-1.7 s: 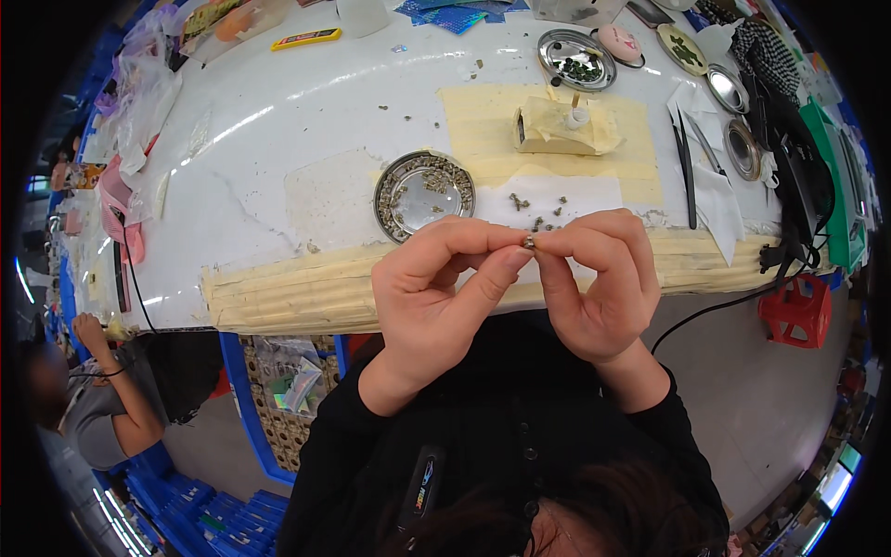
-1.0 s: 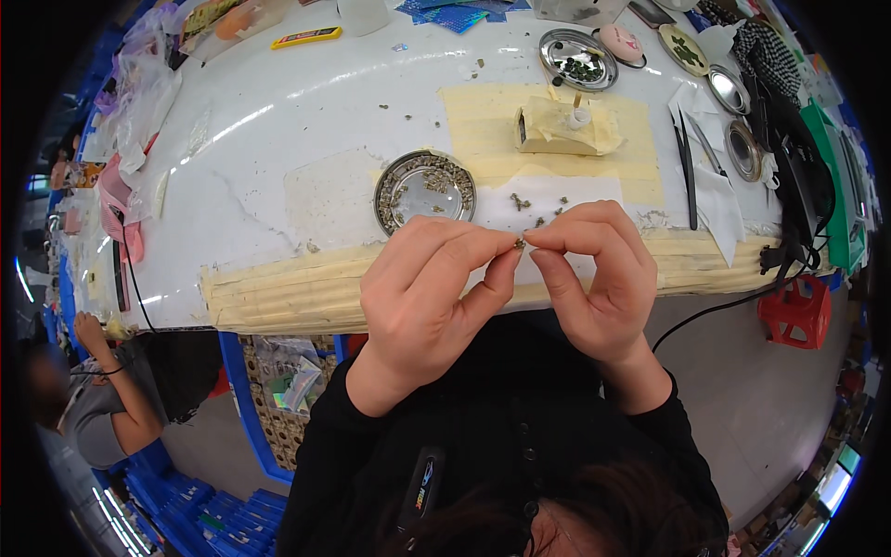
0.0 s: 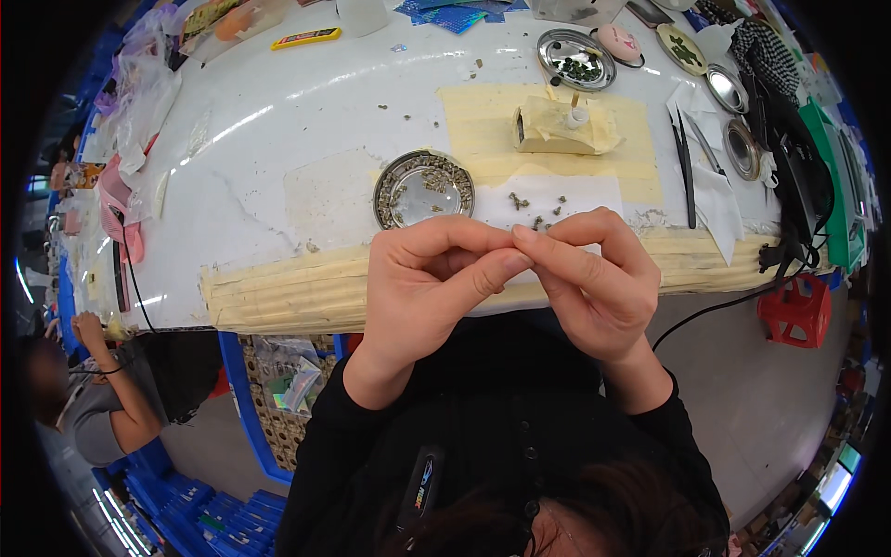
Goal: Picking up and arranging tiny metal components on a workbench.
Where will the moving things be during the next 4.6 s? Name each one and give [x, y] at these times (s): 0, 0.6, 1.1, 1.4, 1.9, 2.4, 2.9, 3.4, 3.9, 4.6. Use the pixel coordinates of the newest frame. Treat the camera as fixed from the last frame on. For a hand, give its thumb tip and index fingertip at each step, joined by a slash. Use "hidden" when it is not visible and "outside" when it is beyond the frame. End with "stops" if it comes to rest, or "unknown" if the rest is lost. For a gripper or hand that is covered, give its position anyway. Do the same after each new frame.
tiny bronze metal component: [521, 248] [522, 255] [526, 257] [525, 256] [524, 252] [522, 250] [523, 247] [528, 247] [534, 245] [513, 204]
left hand: [512, 266]/[515, 244] [506, 273]/[512, 248] [508, 271]/[508, 247] [506, 269]/[510, 245] [506, 264]/[511, 243] [501, 263]/[504, 244] [510, 264]/[505, 244] [507, 251]/[508, 240] [513, 258]/[512, 241] [499, 209]/[496, 196]
right hand: [530, 262]/[522, 226] [533, 265]/[529, 240] [528, 255]/[536, 241] [528, 257]/[533, 240] [534, 257]/[531, 234] [528, 253]/[533, 232] [531, 245]/[541, 233] [533, 246]/[538, 228] [534, 243]/[544, 227] [607, 115]/[612, 93]

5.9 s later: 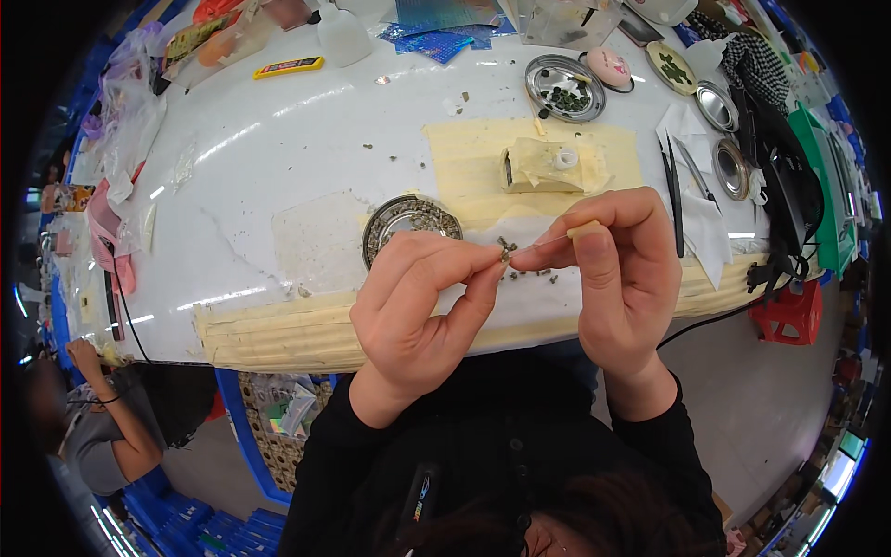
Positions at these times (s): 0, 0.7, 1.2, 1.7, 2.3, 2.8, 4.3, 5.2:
tiny bronze metal component: [505, 256] [504, 256] [504, 255] [492, 259] [505, 259] [508, 266] [511, 264] [515, 278]
needle applicator with tape-wrapped handle: [579, 231] [582, 229] [584, 227] [568, 141] stops

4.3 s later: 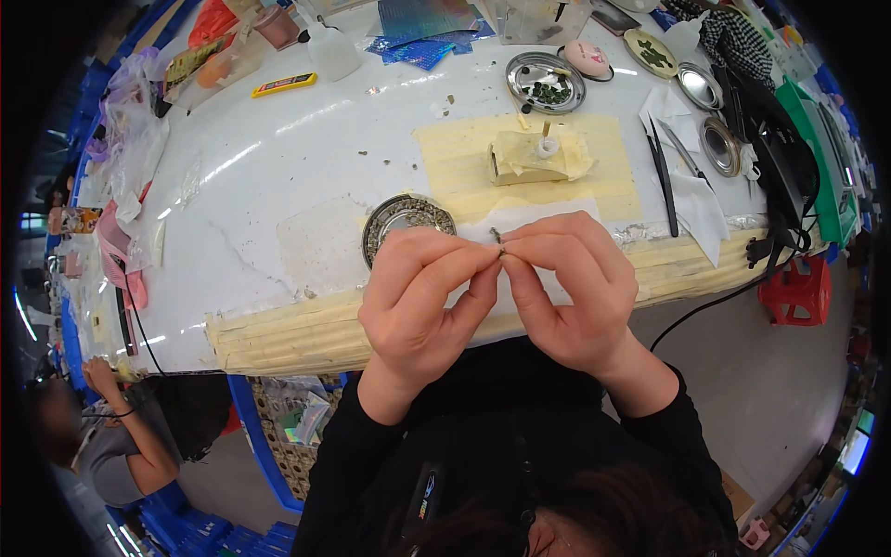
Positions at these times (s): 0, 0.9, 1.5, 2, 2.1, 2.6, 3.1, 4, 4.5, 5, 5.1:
tiny bronze metal component: [501, 251] [506, 263] [503, 263] [508, 267] [509, 267] [513, 266] [516, 269] [508, 257] [520, 262] [519, 273] [518, 275]
left hand: [486, 261]/[487, 248] [489, 268]/[491, 259] [488, 265]/[488, 256] [494, 270]/[494, 263] [494, 270]/[494, 264] [495, 270]/[497, 257] [496, 274]/[501, 261] [493, 265]/[495, 247] [502, 268]/[506, 254] [505, 277]/[505, 262] [504, 280]/[504, 265]
right hand: [507, 256]/[519, 251] [516, 258]/[504, 252] [507, 276]/[514, 259] [516, 265]/[505, 264] [515, 266]/[508, 266] [518, 263]/[516, 267] [528, 261]/[516, 269] [514, 261]/[525, 253] [528, 271]/[532, 263] [536, 269]/[525, 271] [535, 270]/[523, 274]

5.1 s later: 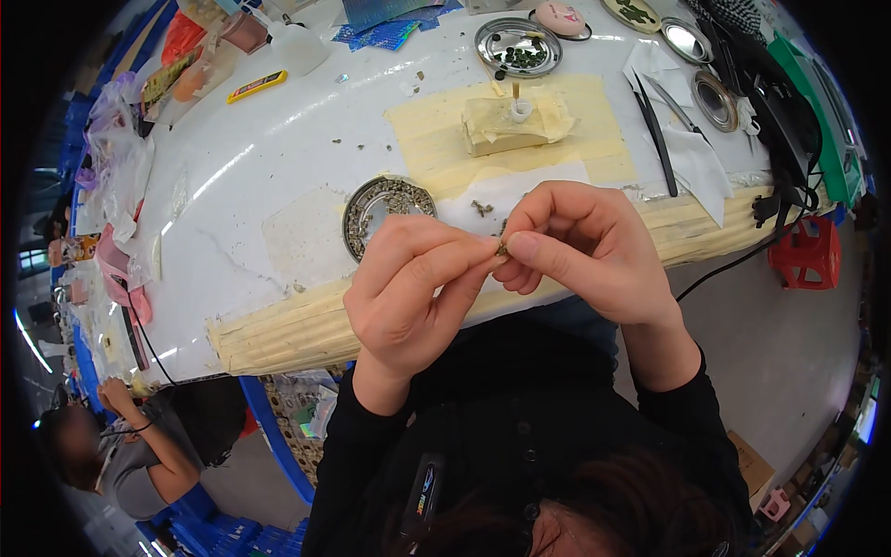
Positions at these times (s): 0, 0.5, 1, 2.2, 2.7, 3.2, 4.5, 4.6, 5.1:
tiny bronze metal component: [501, 248] [492, 257] [494, 262] [483, 254] [487, 244] [496, 245] [494, 236] [497, 240] [493, 244]
left hand: [490, 254]/[484, 238] [479, 260]/[474, 248] [479, 266]/[479, 256] [476, 261]/[469, 246] [477, 252]/[468, 239] [486, 250]/[478, 237] stops
right hand: [518, 240]/[507, 246] [510, 240]/[486, 257] [502, 247]/[482, 266] [499, 242]/[475, 250] [500, 237]/[484, 247] [509, 242]/[503, 244] [510, 245]/[508, 233] [512, 249]/[505, 236] [509, 249]/[492, 240]

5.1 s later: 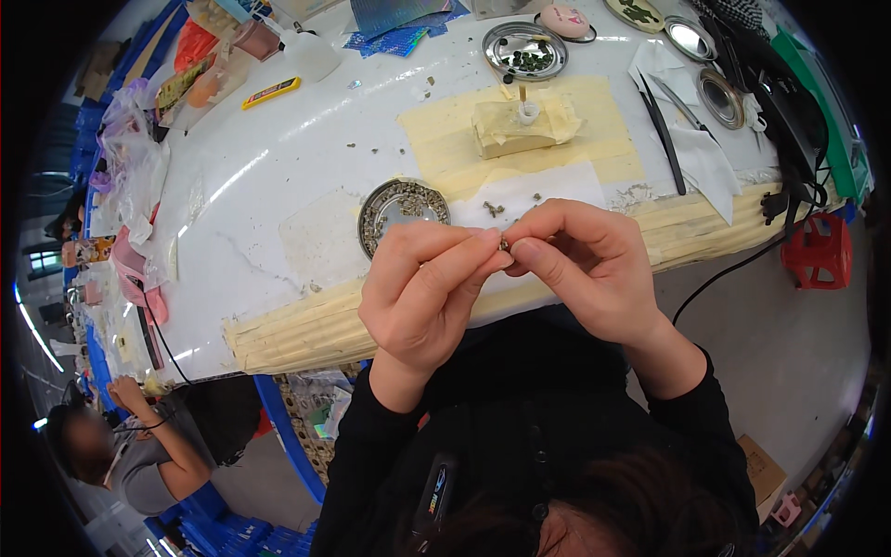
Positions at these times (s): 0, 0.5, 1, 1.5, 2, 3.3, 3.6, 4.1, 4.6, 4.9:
tiny bronze metal component: [504, 244] [503, 233] [495, 234] [498, 238] [502, 241] [619, 236] [596, 254] [578, 259] [576, 266] [572, 275]
left hand: [502, 256]/[491, 232] [484, 245]/[487, 228] [484, 246]/[488, 230] [482, 251]/[486, 236] [482, 250]/[485, 239] [576, 253]/[580, 234] [577, 270]/[585, 251] [564, 273]/[559, 263] [558, 276]/[554, 271] [558, 280]/[559, 277]
right hand: [519, 248]/[503, 240] [515, 238]/[516, 223] [514, 233]/[510, 225] [510, 238]/[507, 226] [510, 239]/[515, 230] [618, 238]/[632, 232] [594, 255]/[610, 247] [582, 263]/[594, 252] [580, 271]/[590, 263] [581, 278]/[582, 266]

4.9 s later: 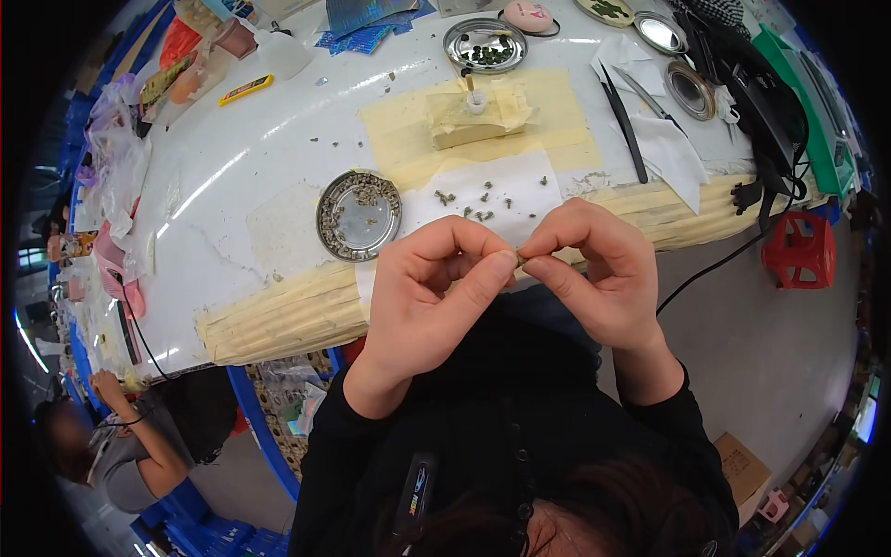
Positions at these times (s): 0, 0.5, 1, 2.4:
tiny bronze metal component: [519, 259] [515, 246] [512, 245] [502, 271]
left hand: [504, 264]/[505, 261] [502, 255]/[496, 256] [498, 257]/[504, 243] [494, 288]/[491, 277]
right hand: [531, 263]/[529, 250] [527, 252]/[528, 242] [528, 247]/[529, 237] [510, 270]/[517, 264]

